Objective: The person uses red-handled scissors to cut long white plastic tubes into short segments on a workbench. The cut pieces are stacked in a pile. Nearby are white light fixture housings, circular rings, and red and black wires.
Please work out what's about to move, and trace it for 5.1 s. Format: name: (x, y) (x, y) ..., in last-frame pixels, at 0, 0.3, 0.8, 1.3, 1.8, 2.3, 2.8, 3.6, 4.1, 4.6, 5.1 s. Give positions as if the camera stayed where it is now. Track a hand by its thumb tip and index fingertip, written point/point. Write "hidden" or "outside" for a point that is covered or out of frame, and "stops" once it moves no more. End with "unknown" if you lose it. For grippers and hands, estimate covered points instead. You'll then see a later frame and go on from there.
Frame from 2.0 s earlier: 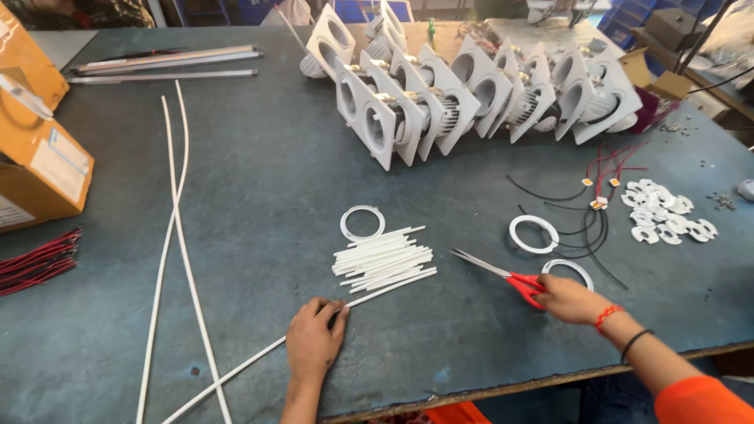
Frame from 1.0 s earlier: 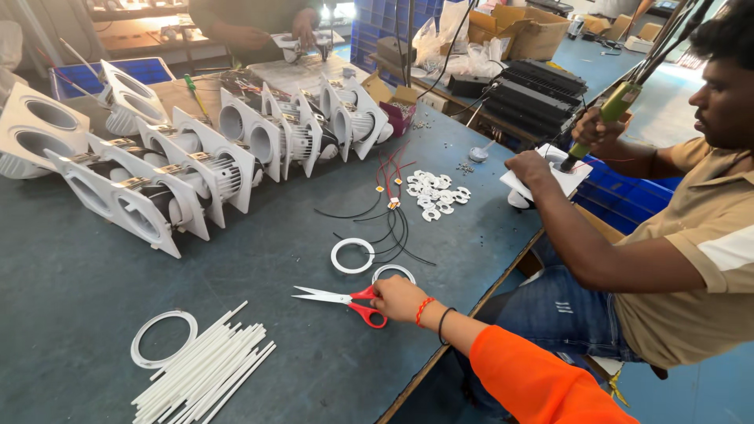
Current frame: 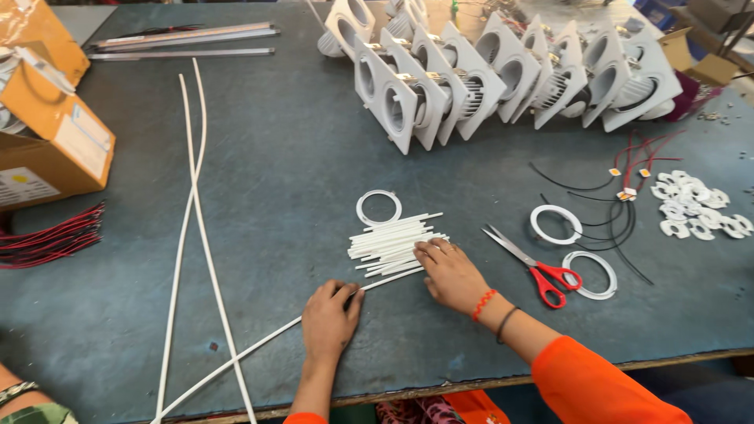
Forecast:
long white plastic tube: (277, 333) (276, 333) (273, 333) (273, 333) (273, 333) (272, 333) (271, 332) (239, 379) (259, 382) (274, 374) (274, 376)
pair of short white tubes: hidden (395, 274) (395, 277) (401, 276) (400, 282) (402, 281) (398, 293) (403, 354) (421, 342) (413, 337) (410, 339)
left hand: (361, 291)/(354, 288) (363, 290)/(357, 287) (366, 293)/(359, 285) (367, 292)/(360, 285) (367, 295)/(360, 288) (366, 295)/(360, 289) (364, 296)/(362, 287) (386, 343)/(385, 331) (380, 347)/(377, 338) (370, 344)/(367, 338) (365, 345)/(363, 342)
right hand: (429, 279)/(418, 251) (418, 275)/(408, 254) (416, 276)/(409, 267) (420, 275)/(407, 255) (416, 279)/(411, 271) (414, 282)/(413, 277) (413, 287)/(412, 282) (414, 352)/(406, 355) (457, 340)/(442, 329) (461, 328)/(445, 316) (451, 328)/(444, 316)

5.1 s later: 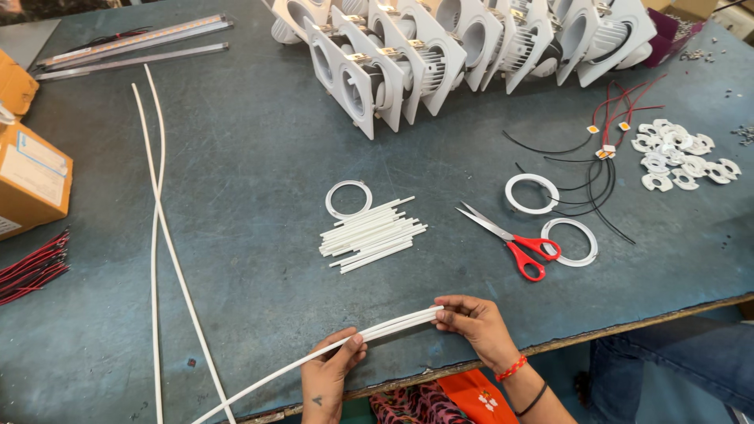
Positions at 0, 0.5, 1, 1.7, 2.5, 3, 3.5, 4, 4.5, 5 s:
long white plastic tube: (269, 378) (266, 377) (258, 383) (285, 375) (253, 377) (261, 361) (249, 368) (262, 363) (259, 367) (267, 371)
pair of short white tubes: (401, 325) (404, 327) (407, 327) (416, 317) (405, 294) (386, 274) (392, 268) (390, 270) stops
left hand: (357, 336)/(356, 333) (360, 339)/(360, 334) (365, 340)/(366, 335) (382, 350)/(371, 341) (376, 307)/(371, 298) (357, 287)/(352, 279) (355, 281)/(351, 270) (356, 292)/(352, 286) (358, 302)/(354, 295) (365, 313)/(359, 307)
right hand: (440, 309)/(433, 298) (447, 308)/(439, 300) (452, 308)/(444, 301) (454, 294)/(446, 288) (433, 266)/(427, 260) (411, 248)/(405, 242) (446, 243)/(437, 228) (431, 261)/(433, 243) (443, 260)/(446, 253) (440, 287)/(439, 278)

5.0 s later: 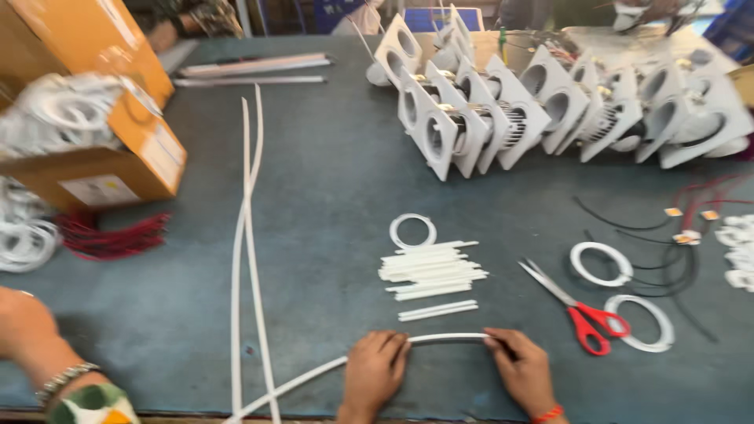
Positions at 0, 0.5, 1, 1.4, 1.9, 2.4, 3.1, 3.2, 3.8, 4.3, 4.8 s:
red-handled scissors: (571, 304) (571, 304) (571, 304) (575, 304) (579, 333) (603, 386) (574, 408) (565, 403) (445, 395) (434, 388) (430, 377)
long white plastic tube: (300, 379) (302, 380) (290, 383) stops
left hand: (404, 346)/(399, 338) (404, 340)/(400, 335) (392, 345)/(387, 338) (390, 341)/(386, 335) (389, 334)/(386, 327) (389, 335)/(387, 329) (387, 336)/(387, 329) (388, 336)/(387, 330) (394, 331)/(392, 327) stops
right hand: (483, 339)/(483, 329) (490, 329)/(493, 319) (518, 336)/(521, 324) (593, 332)/(602, 314) (589, 378)/(615, 373) outside outside outside outside (446, 415)/outside (441, 403)/outside

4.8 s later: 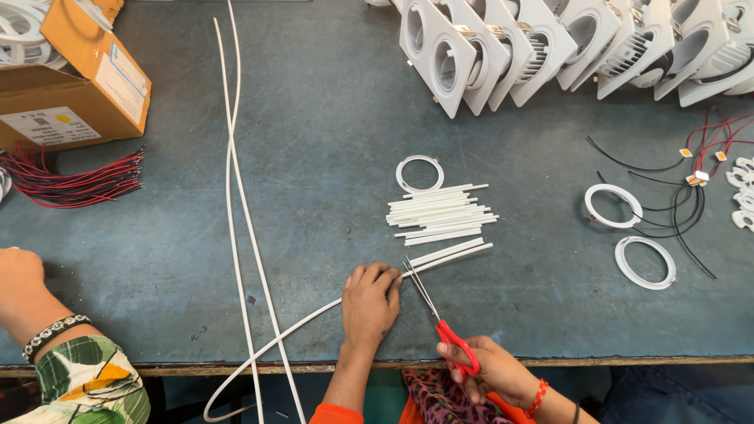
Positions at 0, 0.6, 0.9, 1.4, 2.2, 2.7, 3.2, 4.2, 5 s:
red-handled scissors: (438, 320) (439, 317) (443, 312) (504, 294) (505, 229) (579, 259) (563, 259) (444, 324) (441, 323)
long white plastic tube: (289, 331) (289, 331) (292, 334) (330, 369) (313, 349) stops
left hand: (399, 279)/(397, 273) (403, 277)/(401, 272) (402, 276)/(397, 272) (451, 340)/(449, 331) (387, 301)/(383, 296) (380, 300)/(375, 296) (377, 298)/(372, 294) (382, 292)/(380, 290) (386, 296)/(384, 292)
right hand: (444, 342)/(458, 369) (441, 351)/(456, 366) (445, 345)/(454, 356) (467, 333)/(472, 314) (493, 255)/(503, 251) (542, 273)/(543, 277) (532, 283)/(529, 290) (451, 342)/(462, 372) (448, 352)/(459, 370)

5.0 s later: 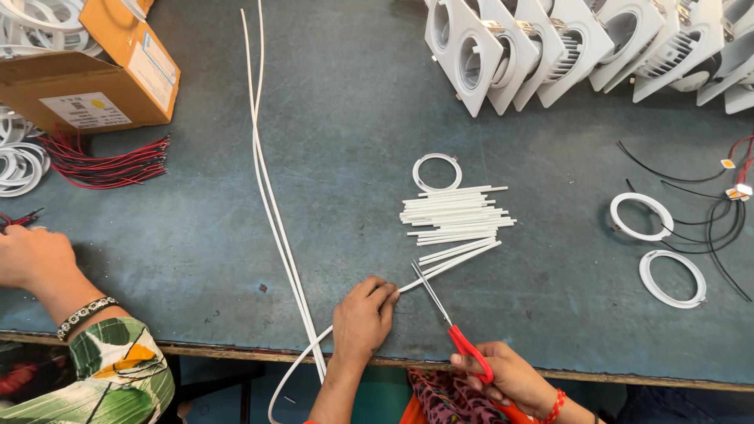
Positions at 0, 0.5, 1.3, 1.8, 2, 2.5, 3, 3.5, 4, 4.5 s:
red-handled scissors: (450, 325) (457, 324) (526, 276) (560, 277) (577, 278) (628, 279) (579, 259) (563, 265) (547, 267) (464, 263)
long white plastic tube: (318, 340) (314, 341) (455, 319) (364, 315) (303, 330) (447, 361) (342, 358) (349, 349) (348, 347) (365, 330)
left hand: (396, 293)/(394, 289) (393, 290)/(389, 287) (441, 331)/(439, 325) (340, 338)/(340, 328) (292, 351)/(284, 338) (454, 383)/(454, 348) (412, 301)/(406, 298) (422, 291)/(414, 292) (420, 288)/(413, 288) (433, 276)/(425, 275)
right hand: (456, 354)/(466, 373) (460, 358)/(461, 366) (467, 295)/(476, 288) unknown

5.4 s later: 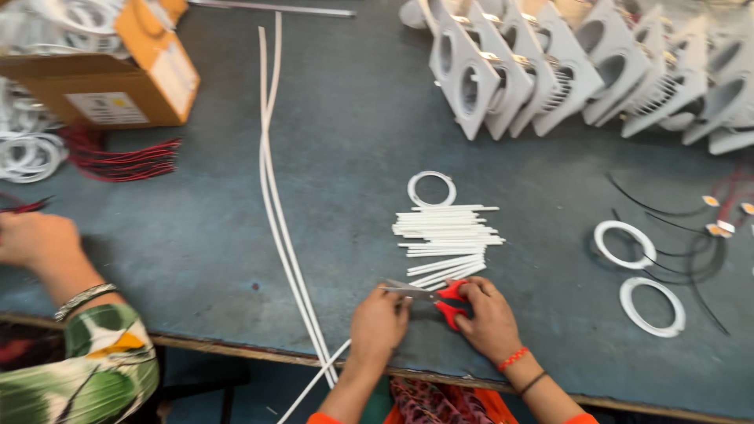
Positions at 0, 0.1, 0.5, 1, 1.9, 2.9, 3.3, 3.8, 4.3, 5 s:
red-handled scissors: (434, 296) (434, 298) (505, 293) (475, 390) (444, 363) (439, 356) (458, 354) (514, 326) (529, 258) (559, 291)
long white plastic tube: (336, 356) (328, 359) (325, 363) (322, 363) (320, 366) (318, 365) (312, 376) (347, 404) (301, 359) (298, 363)
left hand: (408, 297)/(403, 295) (400, 300)/(396, 296) (396, 300)/(393, 299) (393, 300)/(390, 302) (394, 298)/(392, 298) (396, 304)/(395, 303) (400, 323)/(397, 318) (438, 362)/(437, 354) (378, 311)/(376, 310) (375, 312)/(372, 312)
right hand: (459, 313)/(462, 291) (457, 312)/(462, 292) (483, 329)/(494, 328) outside (450, 391)/(454, 414) (441, 390)/(448, 404) (448, 397)/(456, 388) (479, 354)/(489, 335) (502, 281)/(515, 281) (526, 307)/(526, 314)

